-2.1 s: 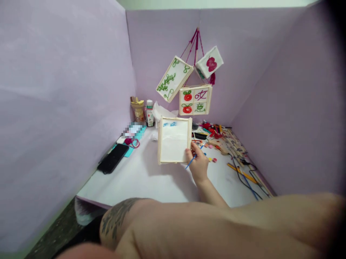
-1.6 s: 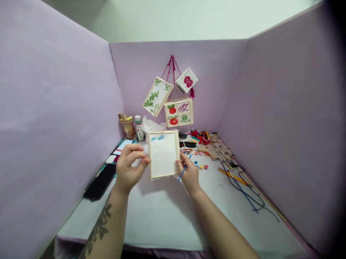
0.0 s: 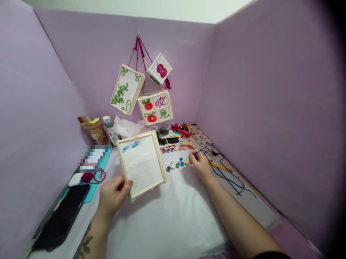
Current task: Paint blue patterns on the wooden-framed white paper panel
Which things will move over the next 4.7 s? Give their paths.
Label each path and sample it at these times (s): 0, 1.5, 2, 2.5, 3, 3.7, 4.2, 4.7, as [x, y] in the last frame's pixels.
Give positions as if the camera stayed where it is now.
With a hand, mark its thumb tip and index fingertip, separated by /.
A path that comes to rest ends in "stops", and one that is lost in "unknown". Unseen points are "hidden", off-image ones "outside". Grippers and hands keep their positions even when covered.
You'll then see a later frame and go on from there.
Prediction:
blue paintbrush: [197, 153] [193, 153] [192, 154] [194, 153] [207, 151] [169, 139] [170, 138] [165, 138]
right hand: [189, 154]/[189, 155] [187, 156]/[186, 158] [185, 157]/[185, 158] [187, 155]/[187, 157] [198, 149]/[198, 151] [153, 140]/[154, 139] [154, 140]/[153, 140] [151, 139]/[149, 141]

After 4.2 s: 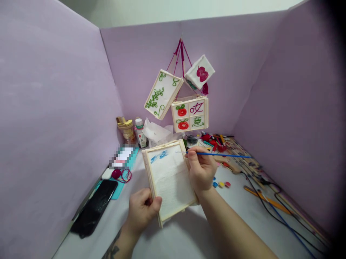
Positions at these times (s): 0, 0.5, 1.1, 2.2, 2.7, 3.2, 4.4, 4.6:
blue paintbrush: [212, 154] [206, 153] [211, 153] [207, 154] [205, 154] [206, 155] [238, 171] [237, 172]
right hand: [190, 153]/[188, 152] [187, 151]/[184, 153] [191, 150]/[188, 150] [186, 150]/[184, 151] [186, 150]/[183, 150] [187, 152]/[184, 152] [225, 174]/[224, 176] [224, 173]/[222, 175]

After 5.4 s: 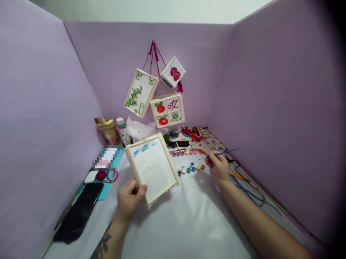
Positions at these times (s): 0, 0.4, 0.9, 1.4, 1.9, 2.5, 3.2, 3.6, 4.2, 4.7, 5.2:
blue paintbrush: [219, 154] [188, 138] [182, 141] [178, 142] [180, 142] [183, 140] [184, 140] [184, 146] [179, 148] stops
right hand: [209, 153]/[209, 155] [171, 137]/[170, 135] [166, 142]/[166, 142] [161, 144]/[160, 145] [164, 142]/[163, 142] [168, 141]/[167, 141] [168, 142]/[168, 142] [168, 144]/[166, 144] [165, 145]/[161, 145] stops

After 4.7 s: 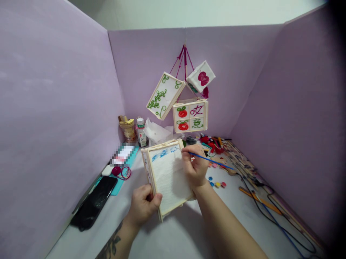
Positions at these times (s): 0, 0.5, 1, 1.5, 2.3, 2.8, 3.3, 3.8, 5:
wooden-framed white paper panel: [170, 178] [170, 179] [170, 179] [170, 179] [170, 178] [170, 178] [168, 174] [167, 172] [169, 176]
blue paintbrush: [202, 158] [202, 157] [203, 157] [201, 157] [198, 156] [197, 156] [242, 178] [228, 177] [227, 146]
right hand: [186, 153]/[183, 152] [185, 153]/[182, 153] [185, 153]/[182, 152] [182, 155]/[180, 155] [183, 153]/[179, 154] [183, 153]/[179, 153] [228, 174]/[226, 174] [222, 176]/[219, 177] [207, 143]/[206, 143]

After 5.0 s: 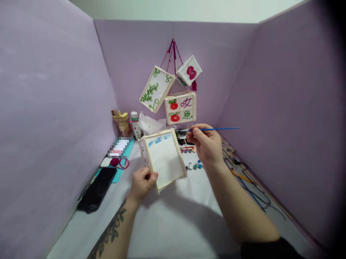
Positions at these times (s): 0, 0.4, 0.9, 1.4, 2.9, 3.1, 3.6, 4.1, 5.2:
blue paintbrush: [209, 129] [204, 140] [196, 141] [195, 141] [190, 135] stops
right hand: [193, 128]/[193, 129] [187, 135]/[184, 135] [180, 137]/[177, 138] [179, 136]/[176, 137] [173, 136]/[174, 136] [174, 136]/[174, 136] [173, 136]/[173, 137] stops

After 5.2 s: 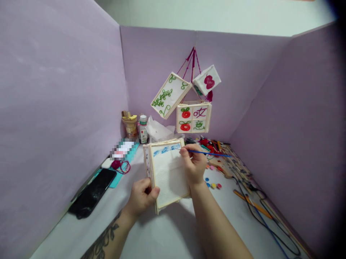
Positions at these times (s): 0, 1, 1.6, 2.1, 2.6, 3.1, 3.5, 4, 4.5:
blue paintbrush: [202, 153] [214, 153] [209, 155] [299, 174] [228, 177] [222, 175] [224, 177] [220, 149] [211, 157]
right hand: [182, 149]/[181, 150] [195, 146]/[193, 148] [190, 148]/[188, 150] [270, 154]/[269, 154] [218, 177]/[216, 178] [214, 177]/[212, 177] [216, 178]/[214, 178] [200, 145]/[198, 142] [191, 148]/[189, 150]

